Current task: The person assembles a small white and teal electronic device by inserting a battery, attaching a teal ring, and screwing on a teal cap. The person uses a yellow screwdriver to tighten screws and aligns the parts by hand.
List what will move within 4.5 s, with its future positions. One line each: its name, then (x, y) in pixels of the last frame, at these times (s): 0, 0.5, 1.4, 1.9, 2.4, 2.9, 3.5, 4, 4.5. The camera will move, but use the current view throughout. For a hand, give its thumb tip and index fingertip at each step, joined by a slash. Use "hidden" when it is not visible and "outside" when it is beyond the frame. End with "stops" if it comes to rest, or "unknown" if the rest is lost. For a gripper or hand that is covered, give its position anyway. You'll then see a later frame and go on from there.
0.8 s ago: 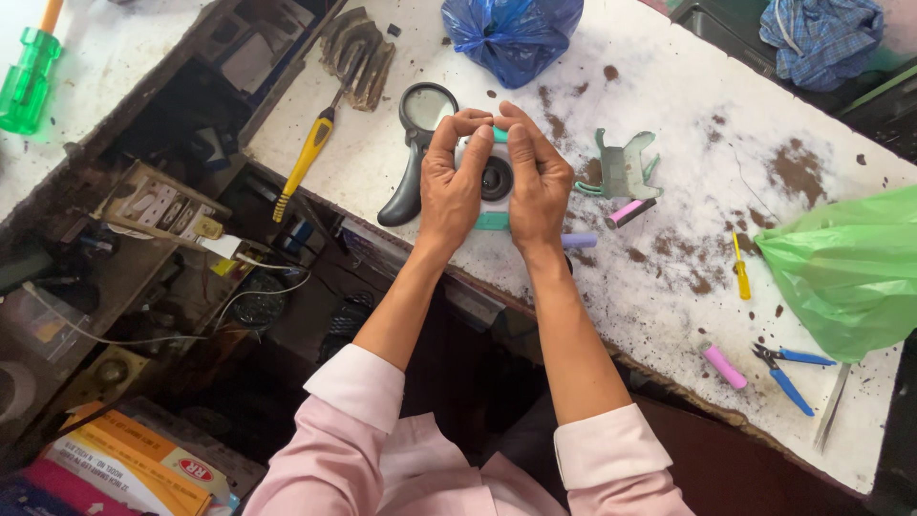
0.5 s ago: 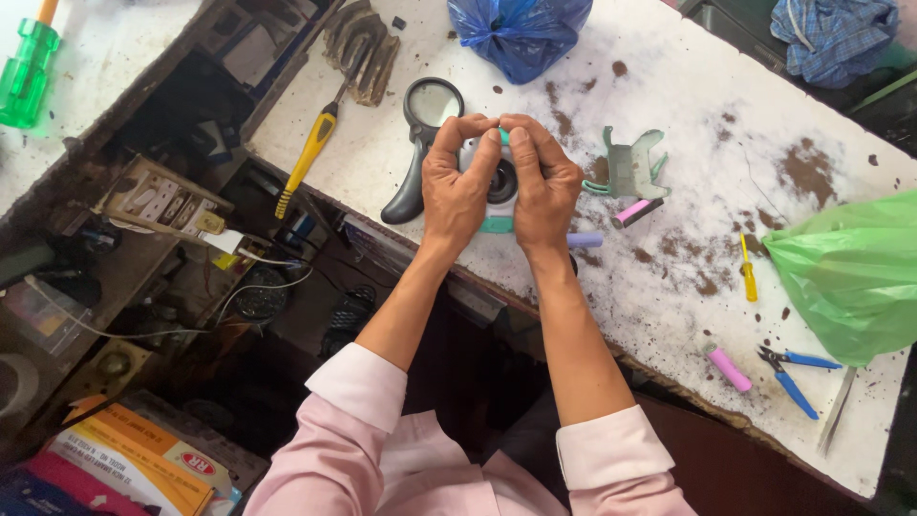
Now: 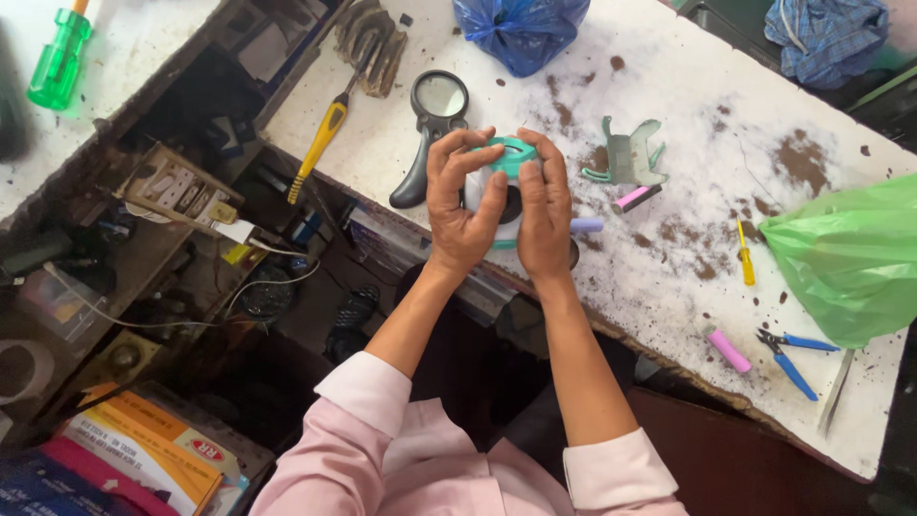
white and teal speaker device: (502, 195) (498, 229) (503, 255) (508, 260) (505, 259) (511, 212) (510, 196) (516, 161) (514, 150)
teal octagonal ring cap: (506, 153) (498, 205) (510, 297) (512, 308) (512, 307) (515, 204) (517, 178) (525, 117) (523, 107)
left hand: (502, 175)/(500, 152) (489, 246)/(472, 166) (500, 306)/(505, 239) (515, 307)/(515, 251) (516, 296)/(517, 252) (518, 176)/(521, 150) (521, 182)/(522, 132) (522, 76)/(521, 80) (524, 62)/(528, 86)
right hand: (530, 165)/(522, 133) (523, 234)/(519, 175) (530, 298)/(534, 255) (523, 295)/(531, 221) (526, 285)/(525, 230) (539, 169)/(511, 155) (557, 132)/(536, 151) (570, 93)/(536, 89) (547, 89)/(526, 87)

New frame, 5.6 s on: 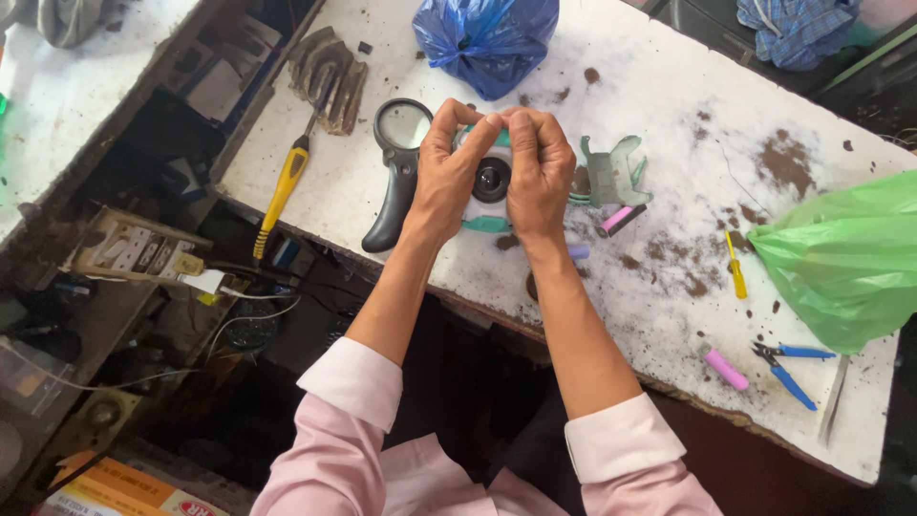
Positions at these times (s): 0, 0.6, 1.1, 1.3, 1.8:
white and teal speaker device: (489, 179) (503, 193) (515, 253) (527, 274) (522, 305)
teal octagonal ring cap: (493, 138) (509, 142) (518, 200) (528, 211) (597, 220)
left hand: (501, 106)/(491, 120) (525, 206)/(488, 113) (518, 255)/(504, 193) (521, 263)/(511, 207) (543, 331)/(521, 228)
right hand: (521, 114)/(501, 122) (540, 124)/(519, 132) (548, 203)/(528, 194) (566, 204)/(541, 197) (675, 206)/(614, 196)

